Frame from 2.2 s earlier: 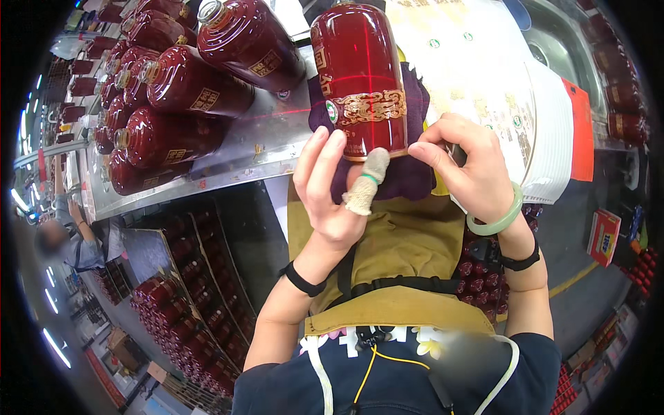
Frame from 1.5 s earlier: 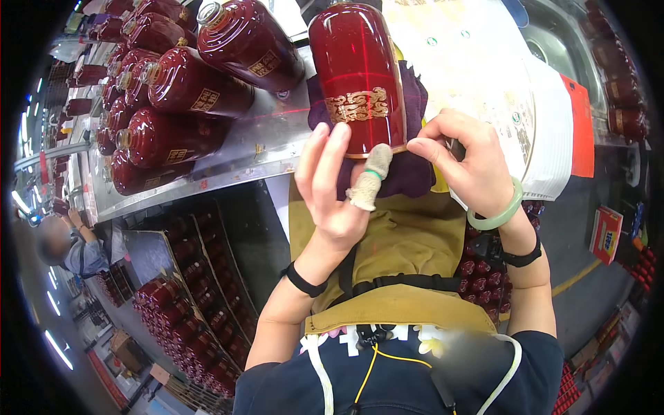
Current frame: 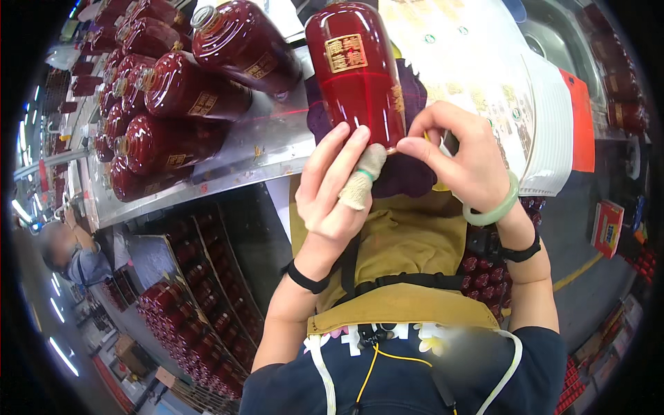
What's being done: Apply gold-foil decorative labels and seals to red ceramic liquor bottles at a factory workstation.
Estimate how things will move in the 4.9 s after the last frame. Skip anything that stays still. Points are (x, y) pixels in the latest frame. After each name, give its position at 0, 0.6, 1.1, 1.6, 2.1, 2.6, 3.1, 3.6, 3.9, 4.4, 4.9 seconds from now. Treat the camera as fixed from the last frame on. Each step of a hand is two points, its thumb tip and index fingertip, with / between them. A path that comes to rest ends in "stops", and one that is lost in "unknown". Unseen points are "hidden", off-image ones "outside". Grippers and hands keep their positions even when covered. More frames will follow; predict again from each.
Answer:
red ceramic liquor bottle: (355, 77) (355, 78) (352, 78) (351, 78) (347, 71) (350, 80) (353, 80) (364, 95) (496, 172) (610, 135) (612, 113)
small dark green scraper: (448, 142) (443, 137) (440, 152) (413, 172) (408, 173) (416, 168) (418, 179) (475, 122) (570, 117) hidden hidden
thin gold foil strip: (389, 151) (389, 153) (390, 148) (370, 154) (378, 152) (374, 155) (371, 154) (372, 168) hidden hidden hidden
left hand: (364, 153)/(365, 148) (366, 161)/(348, 138) (377, 169)/(375, 137) (354, 151)/(333, 114) (363, 148)/(360, 108) (355, 148)/(333, 108) (342, 159)/(319, 108) (350, 52)/(351, 51) (490, 195)/(478, 113) (490, 148)/(499, 67) (396, 129)/(405, 87)
right hand: (406, 147)/(419, 140) (404, 131)/(406, 128) (441, 129)/(437, 115) (408, 142)/(410, 136) (404, 144)/(404, 138) (415, 138)/(416, 134) (420, 138)/(422, 138) (472, 101)/(451, 96) (542, 107)/(547, 94) (638, 148)/(636, 149) (634, 110)/(634, 113)

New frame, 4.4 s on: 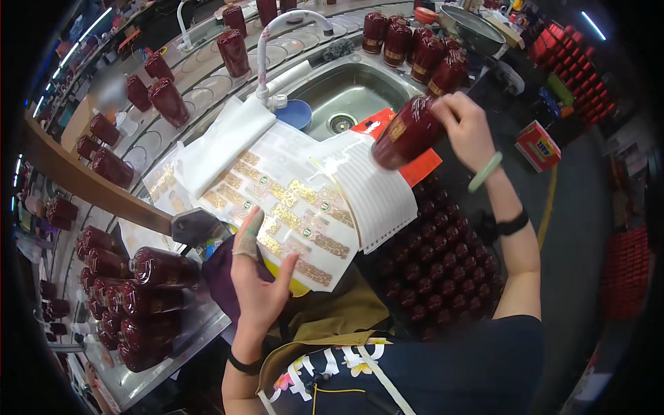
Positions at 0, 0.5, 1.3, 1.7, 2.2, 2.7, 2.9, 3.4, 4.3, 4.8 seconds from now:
red ceramic liquor bottle: (409, 133) (434, 91) (440, 88) stops
red ceramic liquor bottle: (107, 339) (107, 339) (107, 339) (112, 361) (190, 334) (219, 267) (219, 259) (211, 265) stops
left hand: (291, 257)/(259, 215) (236, 283)/(223, 264) (129, 341)/(102, 341) (118, 355)/(112, 355) (158, 336)/(170, 296) (194, 262)/(215, 261) (197, 256)/(212, 253) (257, 299)/(202, 274) (249, 310)/(208, 281) (238, 301)/(212, 282)
right hand: (434, 109)/(437, 109) (446, 65)/(450, 65) (395, 74)/(396, 67) (321, 157)/(321, 152) (252, 346)/(201, 292) (254, 305)/(227, 235) (257, 299)/(223, 234) (342, 158)/(344, 135) (258, 289)/(259, 287) (257, 289)/(263, 284)

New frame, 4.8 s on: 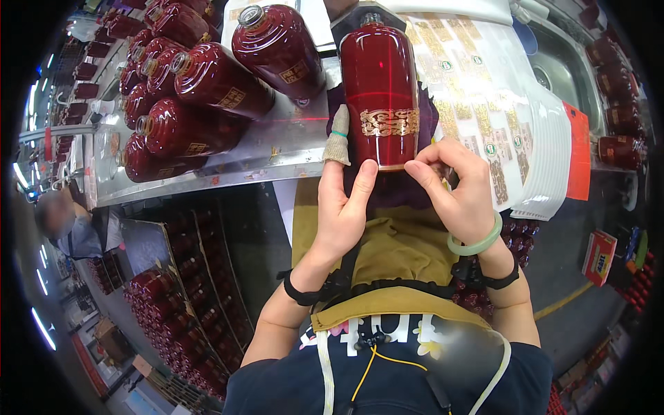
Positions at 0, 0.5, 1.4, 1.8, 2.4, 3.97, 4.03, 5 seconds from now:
small dark green scraper: (446, 176) (445, 176) (461, 171) (461, 171) (464, 189) (460, 173) (460, 174) (466, 182)
thin gold foil strip: (391, 167) (392, 168) (404, 165) (411, 163) (409, 171) (396, 166) stops
right hand: (411, 166)/(420, 166) (411, 166)/(419, 166) (426, 168)/(434, 166) (425, 166)/(434, 166) (422, 187)/(427, 180) (422, 166)/(429, 164) (422, 166)/(429, 164) (426, 174)/(432, 172)

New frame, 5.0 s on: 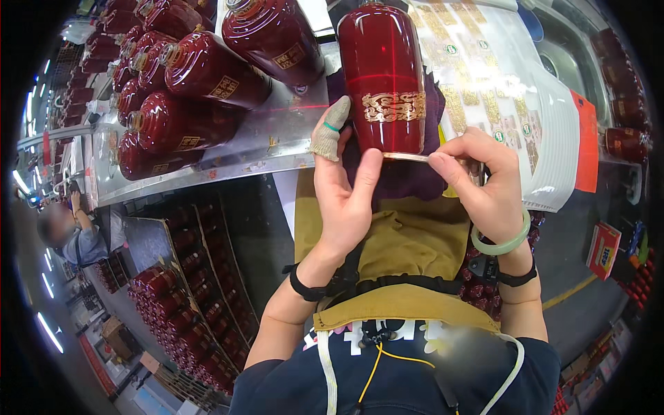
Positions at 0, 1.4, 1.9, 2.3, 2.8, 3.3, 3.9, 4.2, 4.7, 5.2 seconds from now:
small dark green scraper: (475, 171) (473, 170) (469, 165) stops
left hand: (374, 151)/(344, 104) (382, 150)/(341, 102) (386, 155)/(327, 101) (384, 158)/(384, 151) (372, 157)/(380, 146) (361, 158)/(362, 147) (371, 156)/(379, 147) (378, 151)/(377, 145) (379, 157)/(382, 143) (367, 157)/(370, 150)

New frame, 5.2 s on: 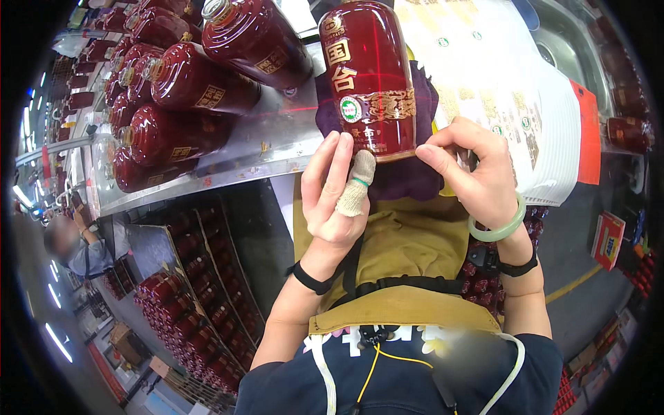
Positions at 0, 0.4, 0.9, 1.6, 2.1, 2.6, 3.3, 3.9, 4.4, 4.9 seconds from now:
small dark green scraper: (466, 160) (464, 161) (466, 157) (474, 162) (470, 161) (466, 158) (464, 157) (458, 155) (469, 142) (450, 145)
left hand: (359, 158)/(361, 152) (366, 151)/(363, 142) (370, 158)/(371, 156) (358, 162)/(359, 151) (370, 156)/(371, 147) (365, 160)/(372, 146) (365, 158)/(360, 143) (360, 159)/(364, 151) (360, 156)/(363, 145) (358, 159)/(351, 143)
right hand: (423, 153)/(432, 153) (419, 154)/(428, 154) (422, 152)/(431, 152) (429, 154)/(437, 151) (425, 155)/(435, 153) (423, 152)/(431, 152) (418, 151)/(430, 151) (411, 150)/(423, 150) (426, 135)/(435, 131) (410, 140)/(413, 140)

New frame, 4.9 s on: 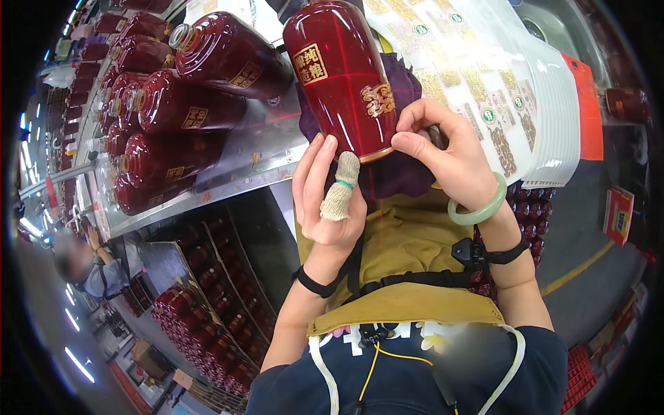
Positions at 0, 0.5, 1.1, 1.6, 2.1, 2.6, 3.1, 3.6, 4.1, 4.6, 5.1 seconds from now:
red ceramic liquor bottle: (340, 81) (341, 80) (338, 78) (339, 80) (337, 81) (343, 80) (340, 80) (344, 78) (353, 111) (548, 177) (616, 97)
small dark green scraper: (437, 136) (439, 144) (393, 185) (409, 173) (405, 174) (422, 170) (411, 180) (443, 149) (495, 83) hidden hidden
thin gold foil strip: (376, 156) (363, 159) (363, 158) (363, 158) (360, 157) (367, 153) (364, 155) (369, 153) (370, 196) hidden hidden
left hand: (346, 161)/(334, 146) (379, 152)/(383, 139) (347, 148)/(344, 99) (357, 150)/(332, 110) (347, 151)/(314, 108) (354, 157)/(316, 116) (354, 149)/(308, 107) (328, 136)/(284, 91) (357, 69)/(361, 61) (516, 217)/(531, 94) (395, 155)/(387, 90)
right hand: (394, 137)/(399, 136) (433, 122)/(425, 110) (393, 157)/(392, 149) (409, 144)/(405, 136) (403, 143)/(404, 137) (419, 138)/(419, 132) (415, 146)/(416, 142) (449, 121)/(438, 114) (452, 63)/(447, 59) (588, 158)/(585, 148) unknown

